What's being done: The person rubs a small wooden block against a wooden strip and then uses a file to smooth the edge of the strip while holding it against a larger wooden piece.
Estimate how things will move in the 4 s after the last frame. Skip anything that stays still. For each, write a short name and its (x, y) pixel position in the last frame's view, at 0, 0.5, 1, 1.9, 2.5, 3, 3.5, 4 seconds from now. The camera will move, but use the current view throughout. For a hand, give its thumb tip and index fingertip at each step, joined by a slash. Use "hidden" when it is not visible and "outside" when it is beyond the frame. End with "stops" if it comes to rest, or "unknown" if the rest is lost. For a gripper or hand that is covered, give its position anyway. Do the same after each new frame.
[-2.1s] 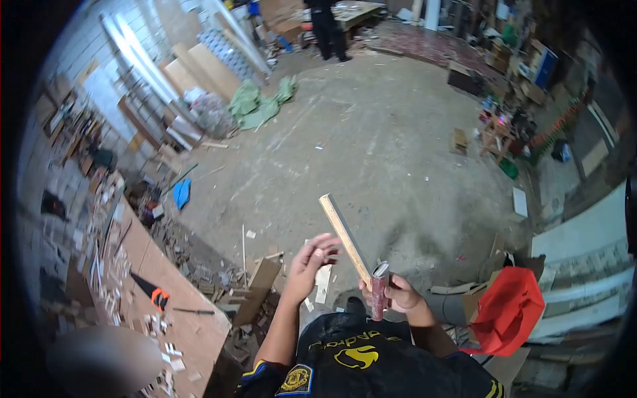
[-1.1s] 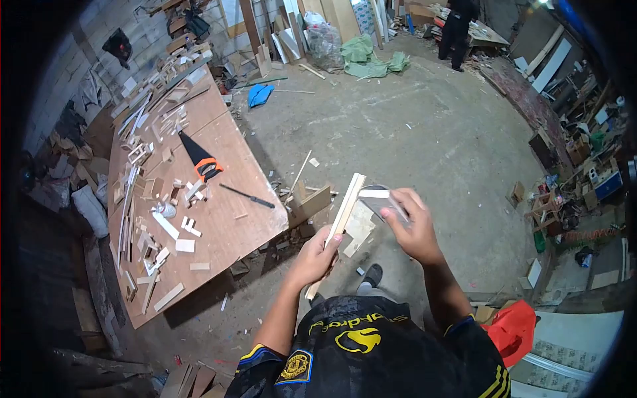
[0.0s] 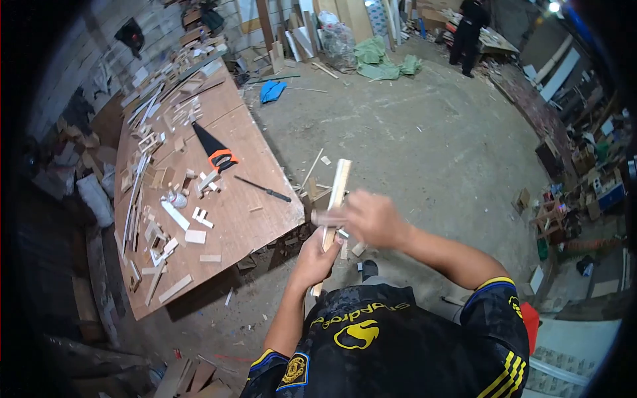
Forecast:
long pale wooden strip: (331, 219) (383, 195) (402, 183) (401, 183) (404, 187) (412, 182) (411, 181) (371, 196)
small wooden sanding block with red sandpaper: (331, 218) (423, 153) (427, 152) (418, 134) (436, 159) (419, 182) (422, 184) (412, 187)
left hand: (342, 239)/(336, 239) (393, 211)/(390, 206) (412, 195)/(408, 193) (406, 205)/(406, 203) (414, 202)/(411, 202) (395, 180)/(416, 202) (394, 185)/(412, 205) (391, 204)/(387, 192)
right hand: (344, 218)/(336, 207) (419, 166)/(418, 147) (427, 168)/(429, 140) (426, 146)/(424, 125) (438, 169)/(443, 149) (427, 190)/(427, 173) (428, 190)/(428, 173) (413, 199)/(413, 187)

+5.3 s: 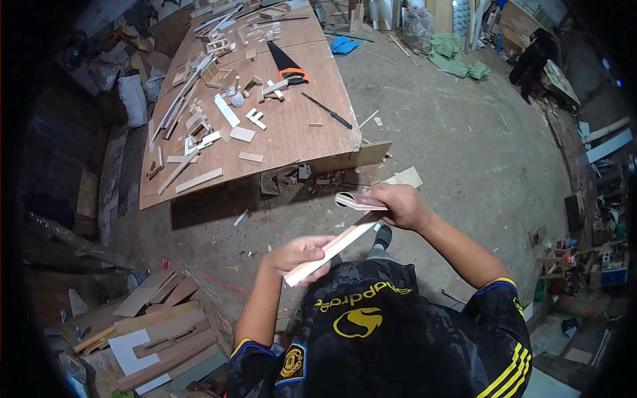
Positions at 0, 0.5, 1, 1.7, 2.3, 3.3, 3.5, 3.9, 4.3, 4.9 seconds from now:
long pale wooden strip: (333, 247) (368, 180) (413, 162) (444, 147) (438, 131) (418, 144) (397, 129) (339, 113) (269, 107) (271, 92)
small wooden sanding block with red sandpaper: (360, 202) (371, 198) (423, 154) (491, 136) hidden hidden (464, 221) (428, 163) (337, 137) (314, 140)
left hand: (321, 246)/(346, 240) (357, 216)/(357, 218) (404, 187)/(397, 195) (441, 168)/(438, 176) (448, 159)/(443, 156) (419, 125)/(420, 132) (403, 122)/(405, 128) (343, 106)/(343, 111) (271, 101)/(276, 106) (272, 88)/(273, 93)
right hand: (376, 212)/(369, 192) (382, 207)/(382, 190) (430, 171)/(431, 159) (486, 142)/(489, 140) (450, 257)/(451, 261) (454, 259)/(455, 263) (460, 223)/(460, 228) (423, 165)/(423, 170) (338, 142)/(342, 133) (339, 127)/(343, 121)

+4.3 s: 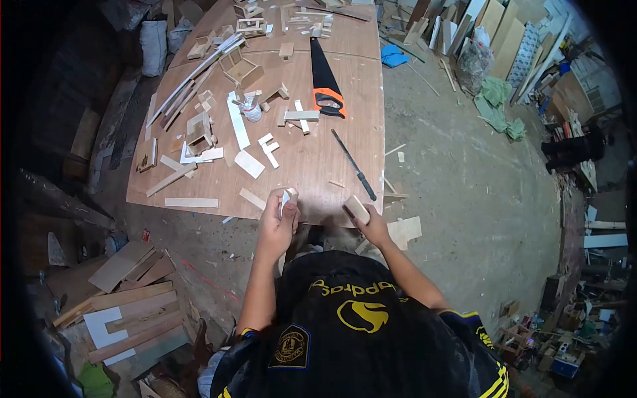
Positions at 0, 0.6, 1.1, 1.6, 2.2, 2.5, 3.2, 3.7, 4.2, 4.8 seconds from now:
long pale wooden strip: (287, 202) (294, 187) (353, 180) (459, 245) (504, 293) (508, 291) (499, 257) (492, 252) (486, 255) (493, 256)
small wooden sanding block with red sandpaper: (356, 210) (330, 203) stops
long metal file with dark handle: (353, 164) (354, 168) (392, 162) (462, 238) (507, 286) (513, 274) (487, 248) (482, 244) (481, 245) (487, 248)
left hand: (292, 199)/(297, 196) (298, 185)/(297, 182) (370, 183)/(361, 172) (465, 250)/(465, 233) (504, 295)/(507, 288) (508, 292)/(512, 286) (504, 264)/(497, 253) (497, 253)/(493, 249) (493, 264)/(485, 259) (499, 265)/(487, 269)
right hand: (356, 218)/(363, 206) (363, 193)/(369, 185) (406, 217)/(407, 202) (476, 299)/(490, 281) (504, 334)/(514, 323) (508, 324)/(518, 312) (501, 300)/(513, 288) (498, 297)/(512, 284) (496, 299)/(509, 286) (503, 300)/(513, 288)

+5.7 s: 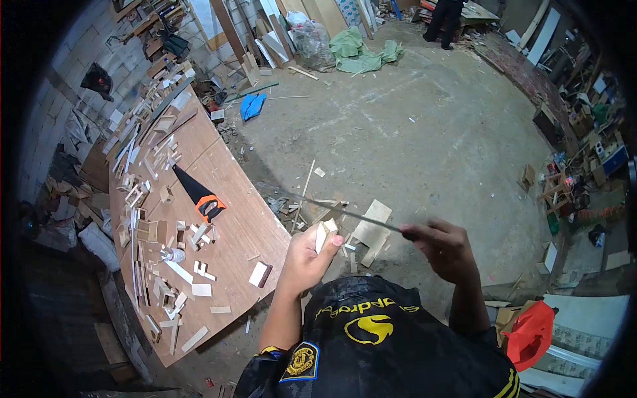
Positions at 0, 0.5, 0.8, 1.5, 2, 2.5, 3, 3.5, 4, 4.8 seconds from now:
long pale wooden strip: (324, 235) (329, 233) (334, 233) (368, 238) (410, 249) (421, 248) (406, 241) (381, 213) (353, 188) (387, 205)
long metal file with dark handle: (360, 218) (334, 219) (342, 221) (365, 223) (414, 236) (421, 247) (400, 235) (366, 201) (349, 179) (363, 178)
left hand: (338, 235)/(332, 246) (345, 229)/(337, 230) (350, 228)/(340, 227) (385, 233)/(370, 239) (423, 249)/(407, 235) (430, 253)/(416, 255) (409, 243)/(407, 245) (381, 209)/(387, 221) (354, 184)/(361, 198) (383, 201)/(387, 214)
right hand: (412, 242)/(403, 225) (408, 249)/(399, 235) (413, 253)/(406, 238) (433, 255)/(426, 239) (466, 263)/(462, 248) (473, 271)/(471, 257) (456, 263)/(452, 248) (427, 234)/(418, 216) (408, 217)/(398, 196) (424, 226)/(418, 204)

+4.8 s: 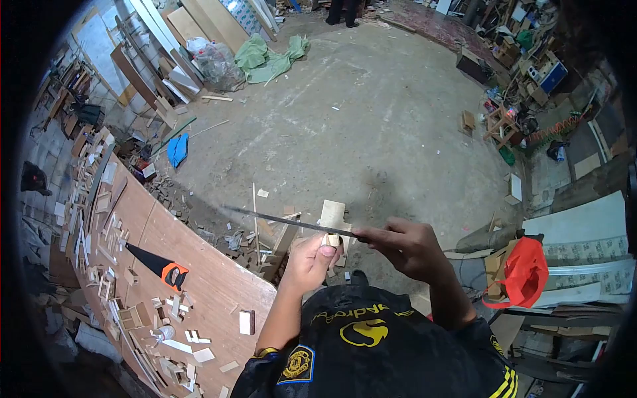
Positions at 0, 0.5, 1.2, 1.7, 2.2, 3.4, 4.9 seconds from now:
long pale wooden strip: (331, 242) (355, 251) (393, 269) (402, 267) (396, 263) (377, 248) (402, 119)
long metal file with dark handle: (297, 223) (350, 228) (394, 252) (405, 249) (402, 246) (403, 226) (412, 108)
left hand: (325, 243)/(335, 247) (361, 253)/(360, 242) (402, 268)/(396, 253) (410, 265)/(403, 250) (406, 261)/(397, 247) (382, 254)/(381, 247) (408, 120)/(406, 122)
right hand: (378, 246)/(362, 230) (418, 257)/(409, 244) (448, 268)/(437, 259) (454, 266)/(443, 258) (450, 265)/(435, 258) (455, 253)/(442, 247) (437, 141)/(432, 132)

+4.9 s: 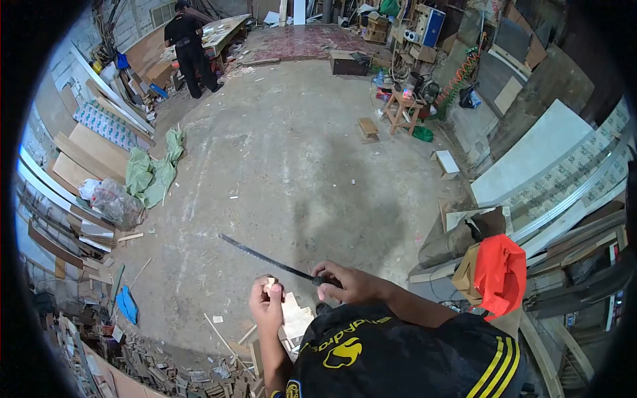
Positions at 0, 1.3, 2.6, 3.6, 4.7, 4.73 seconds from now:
long pale wooden strip: (270, 286) (143, 280) (74, 310) (81, 336) (86, 344) (85, 346)
long metal file with dark handle: (274, 263) (136, 278) (62, 304) (82, 352) (91, 361) (91, 362)
left hand: (276, 284)/(278, 281) (139, 268)/(143, 271) (72, 308)/(74, 310) (79, 337)/(81, 331) (84, 344)/(87, 342) (82, 345)/(87, 345)
right hand: (322, 289)/(312, 274) (148, 253)/(145, 262) (68, 296)/(68, 298) (76, 333)/(76, 334) (82, 342)/(86, 345) (82, 343)/(85, 345)

